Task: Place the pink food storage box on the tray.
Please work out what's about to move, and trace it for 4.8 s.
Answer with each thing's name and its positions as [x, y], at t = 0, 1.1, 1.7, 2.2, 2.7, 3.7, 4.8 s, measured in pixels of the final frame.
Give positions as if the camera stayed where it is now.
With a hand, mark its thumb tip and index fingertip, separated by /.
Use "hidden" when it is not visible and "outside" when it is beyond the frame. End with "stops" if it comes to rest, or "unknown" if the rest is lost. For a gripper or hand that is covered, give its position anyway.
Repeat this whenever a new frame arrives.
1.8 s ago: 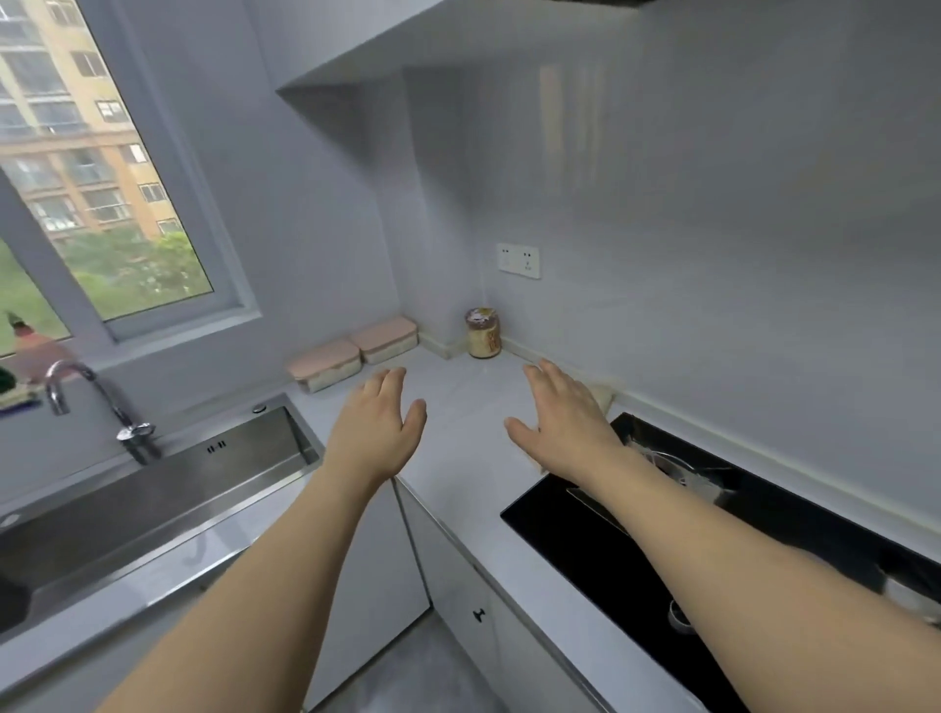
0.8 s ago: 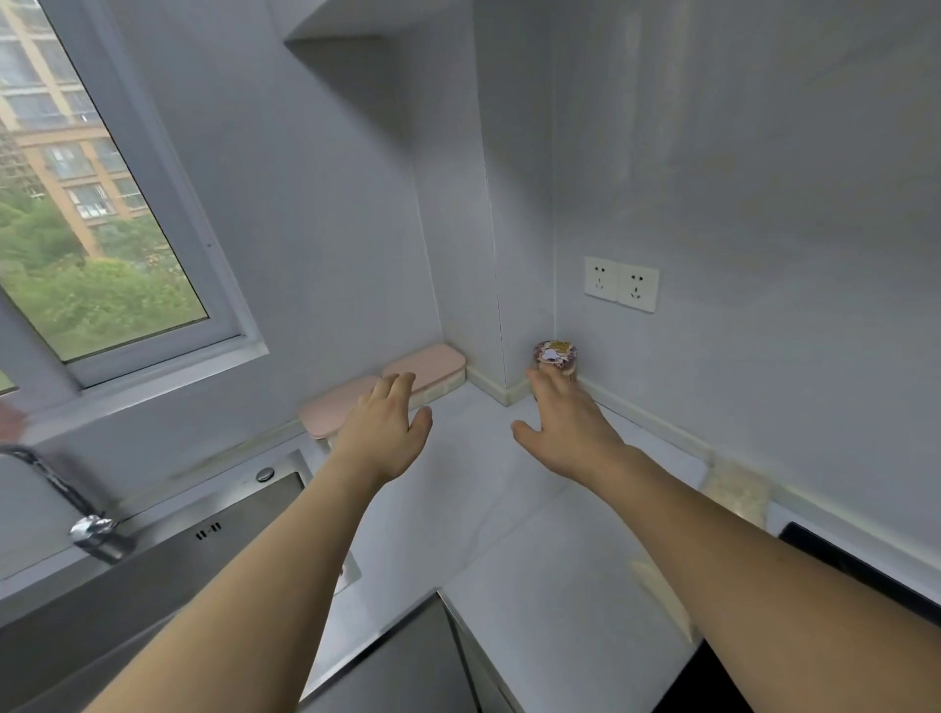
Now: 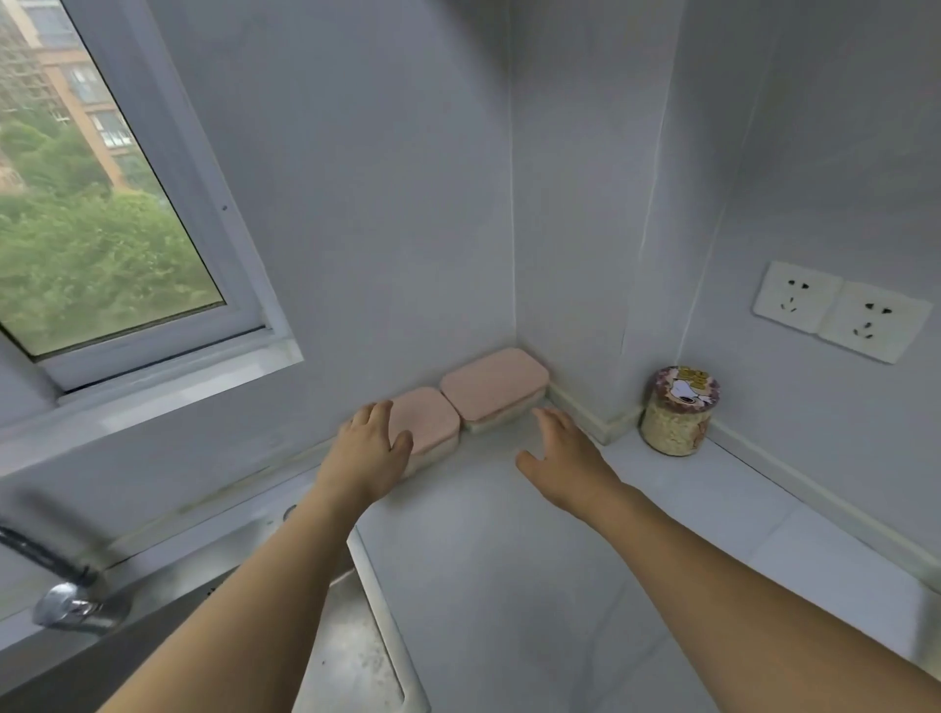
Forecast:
food storage box with pink lid: [418, 426] [400, 430] [401, 435] [395, 443] [493, 449] hidden hidden
left hand: [403, 429]/[386, 399] [350, 449]/[349, 443] [346, 451]/[353, 435] [341, 443]/[345, 443] [428, 439]/[434, 441] unknown
right hand: [517, 448]/[537, 403] [442, 424]/[458, 417] [446, 424]/[452, 417] [448, 437]/[447, 441] [562, 454]/[561, 458] unknown

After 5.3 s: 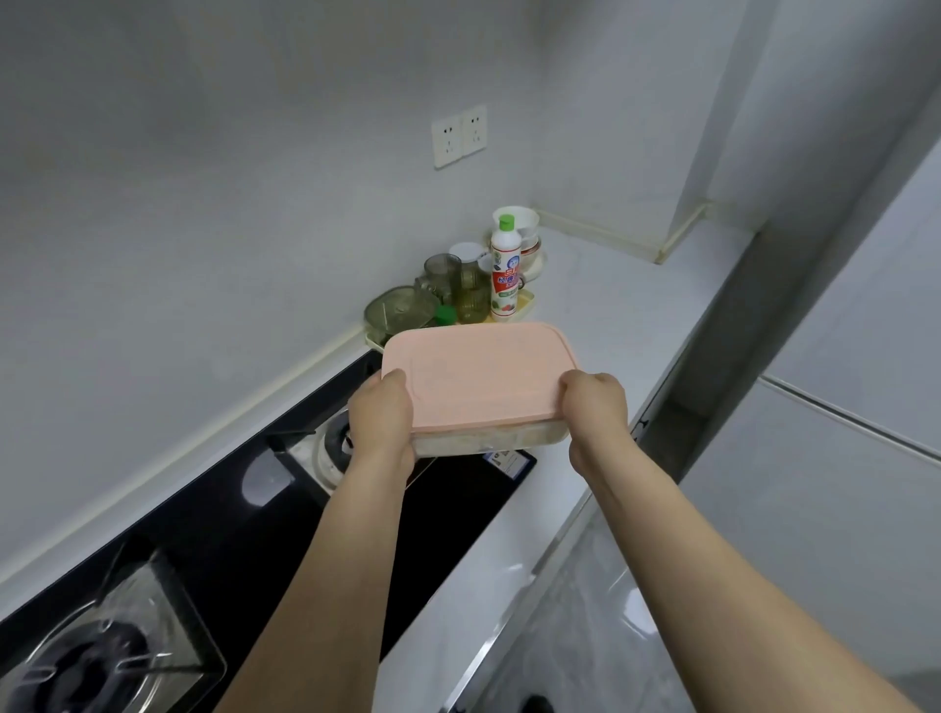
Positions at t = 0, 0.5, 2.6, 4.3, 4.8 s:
food storage box with pink lid: [481, 382] [519, 351] [624, 234] [571, 210] [561, 213]
left hand: [400, 378]/[411, 371] [446, 347]/[457, 342] [585, 215]/[582, 221] unknown
right hand: [572, 385]/[570, 385] [599, 360]/[598, 360] [661, 255]/[663, 264] [596, 237]/[597, 230] [582, 235]/[581, 234]

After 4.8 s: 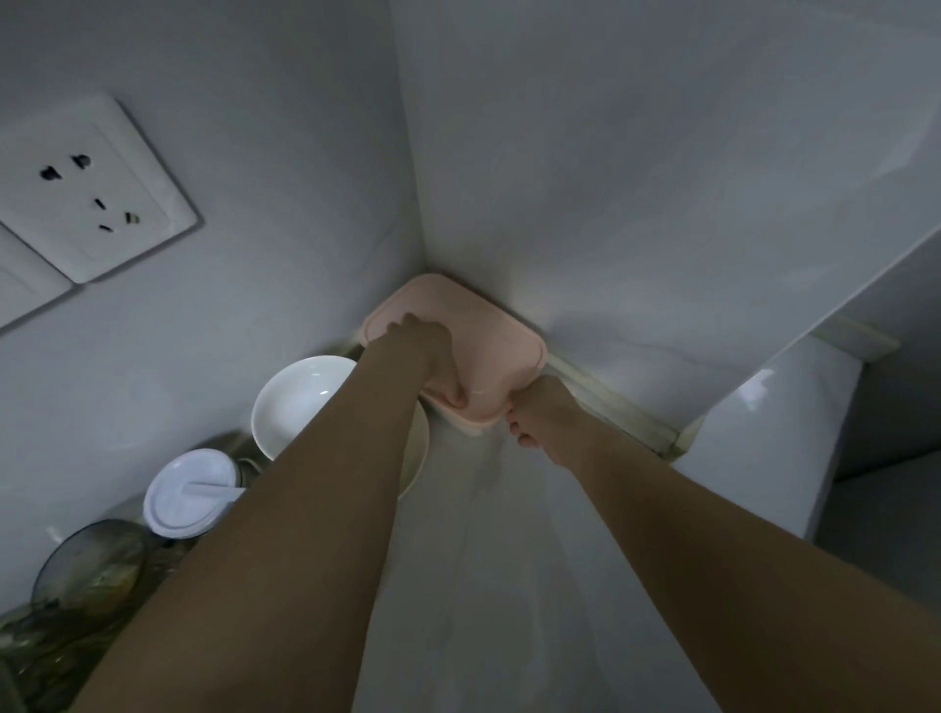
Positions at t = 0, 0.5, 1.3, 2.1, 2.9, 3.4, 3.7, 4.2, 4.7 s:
right hand: [506, 399]/[505, 393] [511, 397]/[504, 412] [501, 494]/[542, 385] unknown

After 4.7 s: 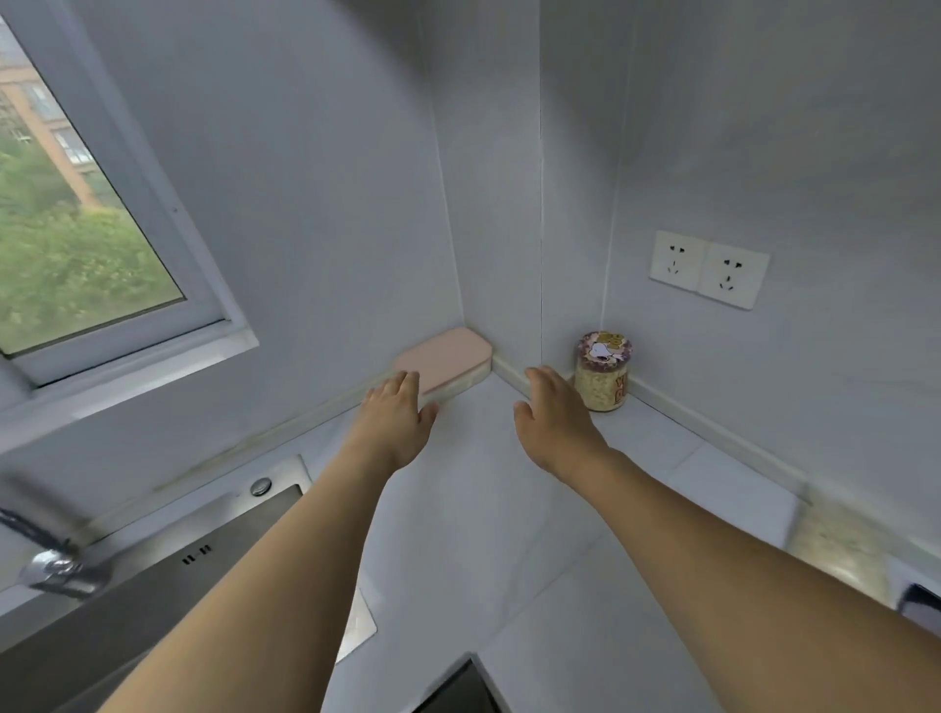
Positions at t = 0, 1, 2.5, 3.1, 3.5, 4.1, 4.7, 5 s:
food storage box with pink lid: [444, 363] [439, 359] [477, 409] [644, 465] outside hidden hidden hidden
left hand: [431, 399]/[411, 368] [409, 366]/[404, 371] [421, 396]/[432, 410] [572, 427]/[572, 443] [845, 625]/[845, 672] unknown
right hand: [523, 401]/[531, 369] [462, 351]/[477, 339] [529, 394]/[550, 397] [732, 507]/[748, 511] outside unknown

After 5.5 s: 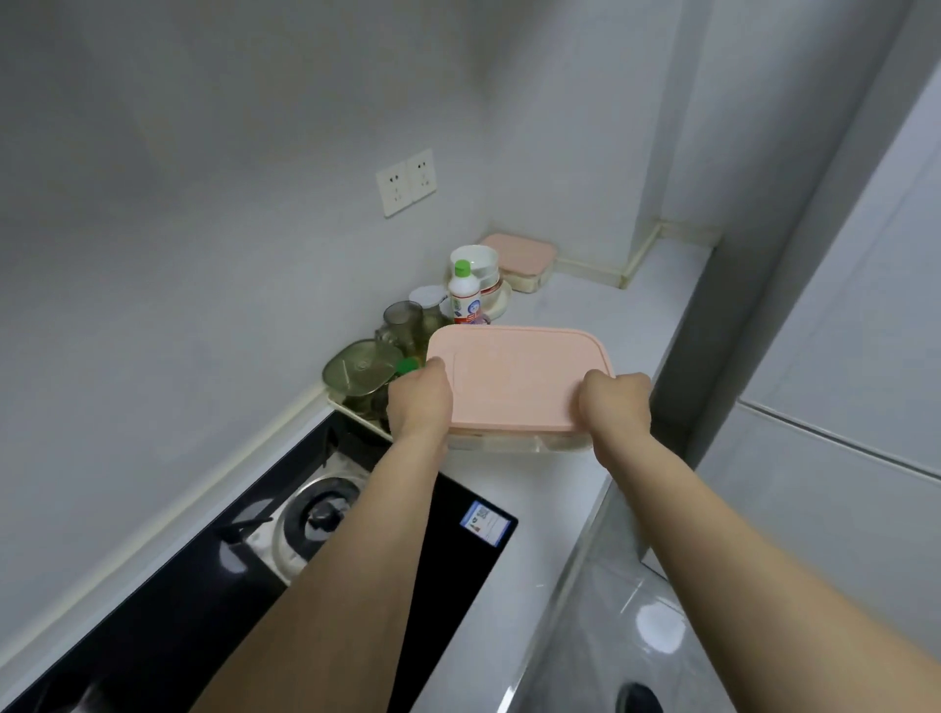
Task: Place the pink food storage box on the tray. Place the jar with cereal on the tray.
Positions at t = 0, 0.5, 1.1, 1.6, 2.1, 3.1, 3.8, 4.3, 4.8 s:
food storage box with pink lid: [519, 382] [645, 273] [616, 222] [564, 211] [535, 221] [520, 236] stops
left hand: [438, 362]/[449, 375] [569, 255]/[569, 268] [552, 214]/[549, 223] [511, 200]/[516, 208] [497, 203]/[499, 208] [498, 220]/[488, 215] [548, 250]/[538, 249] [555, 309]/[536, 300] [575, 431]/[535, 429]
right hand: [602, 386]/[614, 383] [722, 276]/[731, 280] [674, 224]/[683, 228] [609, 212]/[620, 219] [569, 231]/[577, 233] [541, 241]/[543, 242] [571, 265]/[578, 255] [602, 317]/[594, 298] [622, 421]/[593, 396]

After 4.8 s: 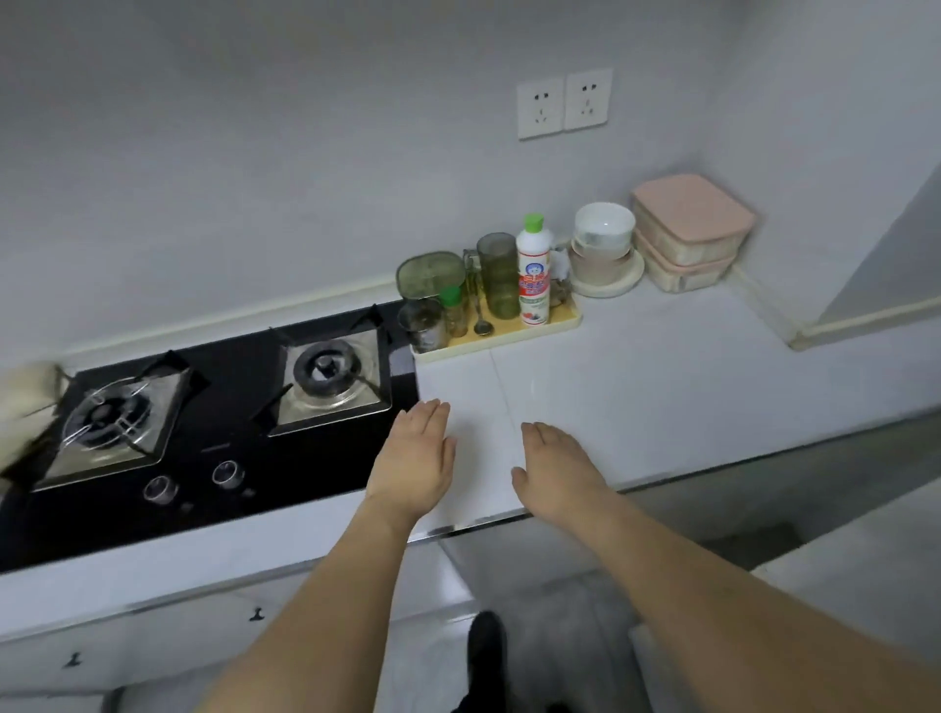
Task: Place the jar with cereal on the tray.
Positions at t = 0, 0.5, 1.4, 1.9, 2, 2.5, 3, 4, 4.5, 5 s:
left hand: [452, 431]/[441, 407] [59, 595]/[57, 558] outside outside outside outside outside outside outside outside
right hand: [518, 460]/[527, 420] [168, 592]/[180, 534] outside outside outside outside outside outside outside outside

